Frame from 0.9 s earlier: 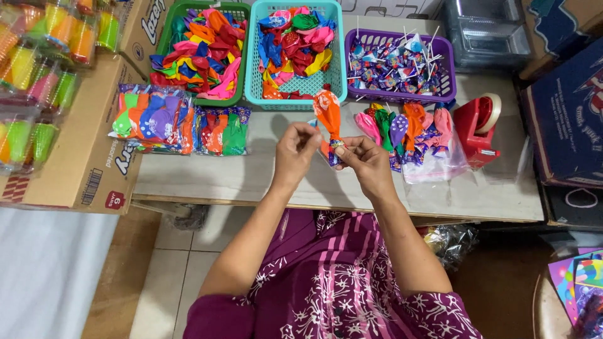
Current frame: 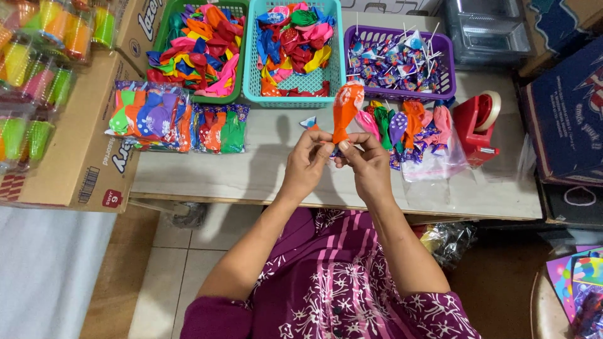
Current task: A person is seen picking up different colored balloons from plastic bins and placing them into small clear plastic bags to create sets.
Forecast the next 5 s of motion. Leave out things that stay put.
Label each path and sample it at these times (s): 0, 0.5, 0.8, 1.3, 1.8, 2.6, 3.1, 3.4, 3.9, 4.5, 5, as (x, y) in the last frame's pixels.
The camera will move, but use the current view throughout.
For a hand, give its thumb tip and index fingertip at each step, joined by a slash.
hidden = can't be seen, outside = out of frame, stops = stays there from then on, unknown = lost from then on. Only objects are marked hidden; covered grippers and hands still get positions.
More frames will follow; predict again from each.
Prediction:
orange printed balloon on a lollipop: (345, 115) (343, 134) (356, 133) (403, 129) (409, 127) stops
yellow balloon: (318, 59) (318, 59) (318, 59) (318, 59) (318, 59) (318, 59) (318, 59) (323, 57) (325, 63) (325, 89) (315, 92)
purple-wrapped lollipop: hidden hidden hidden hidden (394, 68) (341, 52) (331, 47) (346, 59) (339, 71) (326, 69) (345, 90)
left hand: (330, 143)/(331, 138) (331, 156)/(330, 151) (345, 153)/(344, 150) (373, 133)/(376, 123) (330, 78)/(340, 72) (332, 63)/(326, 54) (298, 53)/(301, 49) (313, 71)/(316, 62) (323, 62)/(326, 56) (315, 90)/(315, 72) (311, 95)/(319, 86)
right hand: (342, 142)/(346, 138) (337, 155)/(338, 151) (356, 153)/(358, 154) (405, 139)/(413, 131) (399, 69)/(392, 64) (351, 44)/(362, 27) (333, 57)/(336, 52) (348, 65)/(349, 64) (342, 64)/(345, 67) (335, 79)/(336, 75) (349, 90)/(348, 88)

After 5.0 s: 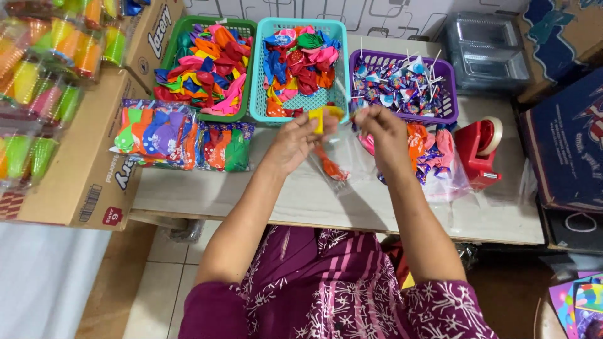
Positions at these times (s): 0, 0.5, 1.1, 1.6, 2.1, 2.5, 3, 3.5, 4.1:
yellow balloon: (323, 117) (309, 117) (322, 131) (330, 136) (343, 142) (357, 143) (357, 151) (355, 167) (414, 147)
purple-wrapped lollipop: (353, 117) (332, 149) (342, 155) (353, 167) (356, 180) (355, 184) (345, 188) (346, 199) (405, 174)
left hand: (319, 120)/(327, 110) (320, 125)/(321, 102) (345, 144)/(339, 134) (343, 157)/(339, 144) (351, 172)/(349, 172) (348, 177)/(349, 175) (346, 180)/(344, 173) (344, 190)/(342, 185) (375, 152)/(390, 143)
right hand: (357, 117)/(357, 115) (338, 159)/(341, 148) (342, 161)/(345, 148) (353, 170)/(357, 156) (358, 177)/(362, 169) (361, 176)/(362, 171) (352, 182)/(354, 178) (357, 199)/(358, 200) (415, 168)/(419, 163)

